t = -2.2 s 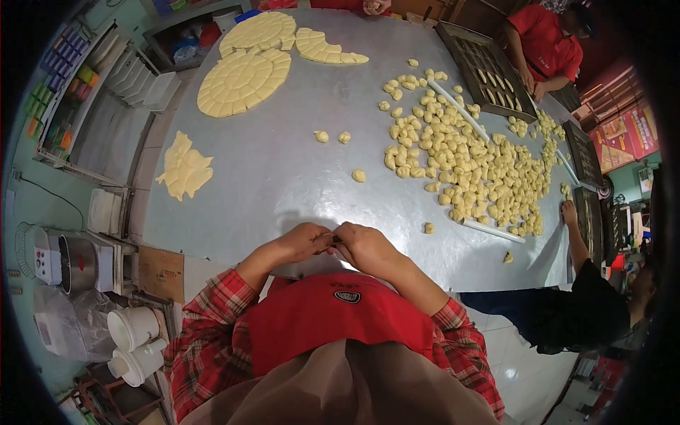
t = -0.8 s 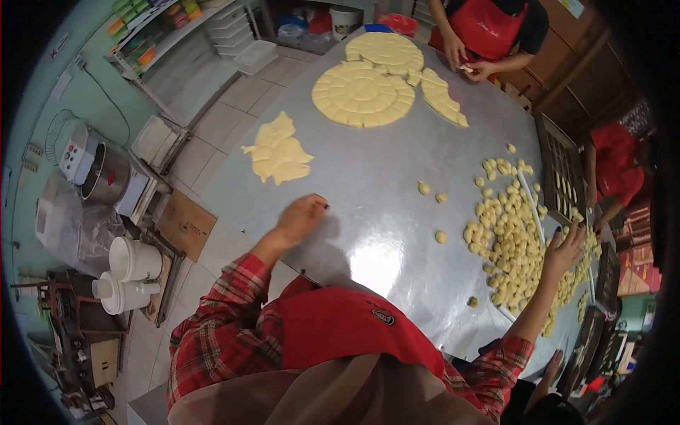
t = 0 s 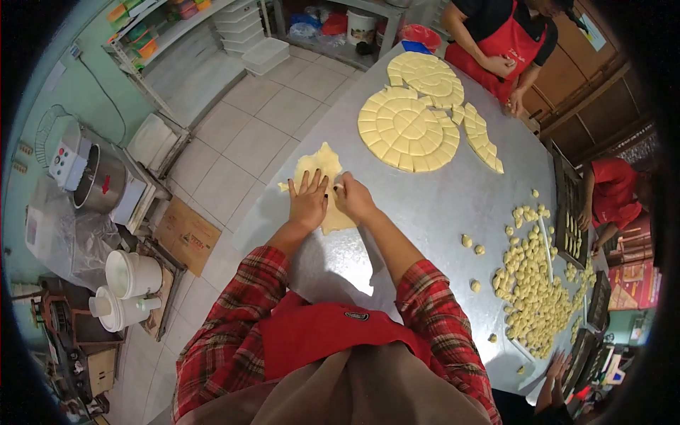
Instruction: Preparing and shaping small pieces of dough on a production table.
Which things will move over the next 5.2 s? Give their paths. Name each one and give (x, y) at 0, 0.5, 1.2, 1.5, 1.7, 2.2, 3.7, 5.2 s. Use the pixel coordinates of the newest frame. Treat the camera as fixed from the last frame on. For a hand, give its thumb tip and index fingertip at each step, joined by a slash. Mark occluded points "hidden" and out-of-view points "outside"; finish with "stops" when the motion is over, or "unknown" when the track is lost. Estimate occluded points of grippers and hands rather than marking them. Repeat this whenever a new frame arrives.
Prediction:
irregular flat dough sheet: (322, 183) (316, 182) (327, 198) (327, 198) (327, 198) (327, 198) (318, 176) (316, 188)
small dough piece: hidden (441, 227) (447, 305) (447, 334) (438, 348) hidden hidden hidden
left hand: (324, 199)/(326, 178) (347, 211)/(346, 181) (452, 329)/(447, 337) (446, 338)/(440, 337) (426, 327)/(422, 325) (429, 278)/(437, 257) (324, 196)/(327, 186) (431, 307)/(430, 311)
right hand: (339, 189)/(341, 182) (445, 220)/(443, 209) (450, 345)/(459, 325) (450, 346)/(455, 337) (446, 351)/(445, 349) (460, 310)/(472, 297) (327, 220)/(332, 207) (444, 346)/(441, 344)

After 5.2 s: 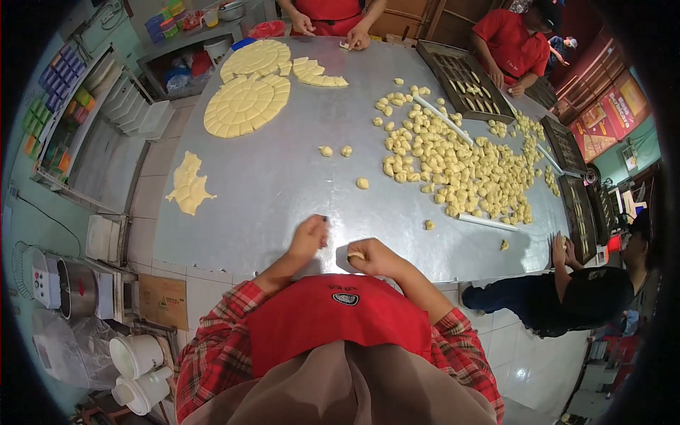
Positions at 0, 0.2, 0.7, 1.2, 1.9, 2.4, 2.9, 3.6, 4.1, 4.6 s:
left hand: (325, 225)/(328, 230) (308, 243)/(311, 231) (326, 230)/(325, 211) (311, 239)/(309, 235) (198, 214)/(193, 202) (195, 197)/(193, 185) (233, 201)/(220, 176) (342, 254)/(335, 266) (300, 242)/(303, 225) (322, 227)/(323, 207)
right hand: (357, 254)/(356, 255) (393, 253)/(387, 237) (369, 253)/(368, 232) (373, 250)/(373, 234) (266, 165)/(263, 158) (208, 199)/(210, 192) (282, 200)/(278, 188) (337, 259)/(338, 239) (383, 263)/(381, 247) (364, 258)/(367, 233)

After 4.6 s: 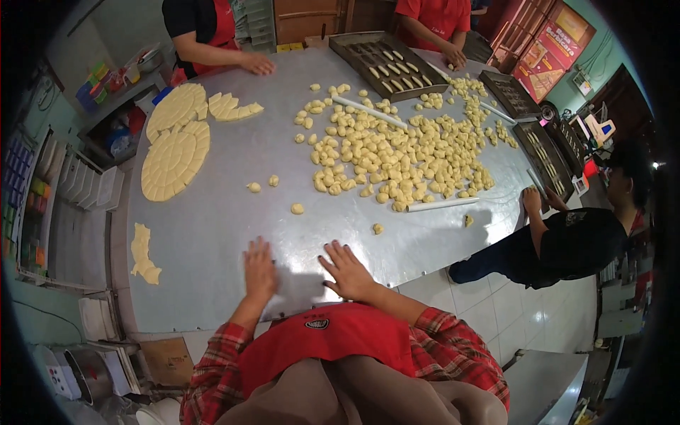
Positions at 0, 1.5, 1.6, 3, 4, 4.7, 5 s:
irregular flat dough sheet: (142, 254) (144, 239) (143, 240) (143, 261) stops
small dough piece: hidden hidden hidden (292, 248) (319, 284) hidden hidden
left hand: (275, 260)/(270, 241) (163, 247)/(149, 238) (162, 248)/(148, 239) (289, 248)/(301, 254) (284, 277)/(290, 280) (275, 273)/(277, 254) (296, 271)/(289, 249)
right hand: (323, 279)/(318, 254) (150, 224)/(149, 217) (148, 227)/(147, 219) (296, 253)/(280, 227) (319, 286)/(316, 283) (337, 283)/(327, 268) (304, 265)/(300, 255)

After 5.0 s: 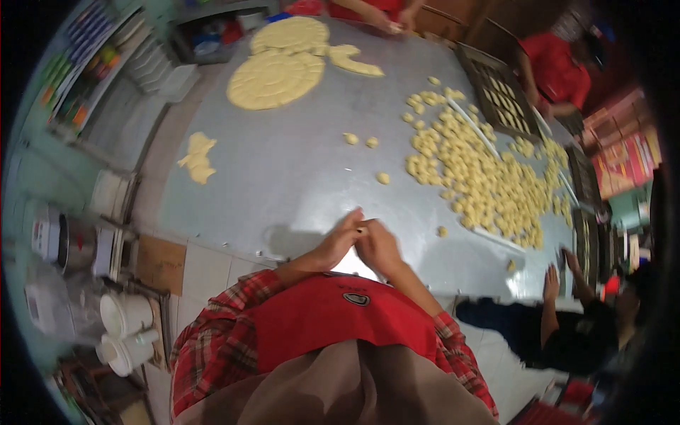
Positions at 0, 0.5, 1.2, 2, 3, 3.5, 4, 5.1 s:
irregular flat dough sheet: (198, 157) (200, 157) (194, 162) (197, 154) (197, 154) (198, 153) (203, 151) (240, 190)
left hand: (355, 235)/(355, 211) (208, 177)/(195, 182) (206, 205)/(214, 207) (334, 237)/(336, 241) (321, 215)/(326, 204) (210, 167)/(192, 168) (202, 167)/(195, 164) (302, 250)/(309, 250)
right hand: (367, 232)/(367, 222) (368, 217)/(367, 197) (362, 215)/(361, 199) (380, 263)/(378, 259) (391, 193)/(391, 191) (320, 172)/(309, 155) (303, 204)/(296, 193) (267, 198)/(263, 198)

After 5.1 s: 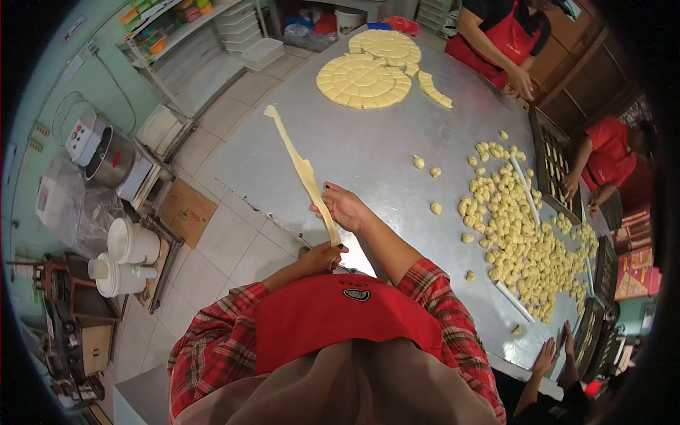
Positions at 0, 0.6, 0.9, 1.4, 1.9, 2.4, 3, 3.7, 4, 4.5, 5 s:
irregular flat dough sheet: (304, 170) (307, 136) (312, 139) (312, 139) (312, 139) (312, 139) (312, 139) (321, 147) (314, 140) (312, 161) (329, 178)
small dough piece: hidden (290, 236) (334, 199) (393, 256) hidden hidden hidden hidden hidden hidden hidden
left hand: (340, 247)/(345, 250) (288, 238)/(291, 242) (324, 198)/(330, 212) (383, 239)/(379, 246) (403, 218)/(412, 201) (393, 228)/(400, 216) (296, 150)/(296, 135) (310, 142)/(313, 134) (307, 147)/(310, 130) (318, 161)/(328, 157) (364, 207)/(376, 191)
right hand: (327, 187)/(321, 185) (341, 159)/(339, 154) (346, 180)/(337, 173) (400, 260)/(399, 259) (432, 257)/(438, 240) (427, 258)/(431, 247) (391, 200)/(396, 185) (335, 148)/(333, 141) (327, 149)/(325, 143) (331, 178)/(328, 166) (398, 231)/(401, 222)

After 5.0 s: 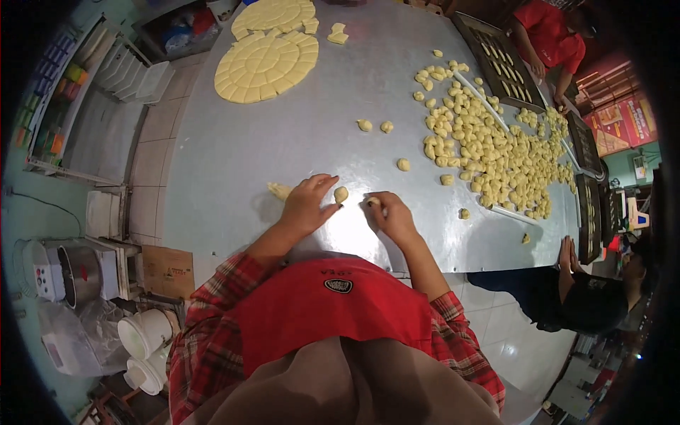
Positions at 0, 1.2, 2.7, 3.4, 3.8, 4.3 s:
small dough ball: (341, 194) (370, 217) (370, 217) hidden hidden hidden
small dough ball: (374, 201) hidden hidden (430, 219) stops
left hand: (331, 203)/(334, 180) (390, 229)/(390, 241) (334, 217)/(331, 202) (355, 222)/(359, 221) (371, 227)/(373, 232) (320, 223)/(324, 218)
right hand: (375, 207)/(373, 196) (397, 242)/(390, 221) (401, 241)/(400, 216) (372, 228)/(361, 209) (377, 234)/(369, 223) (396, 240)/(389, 229)

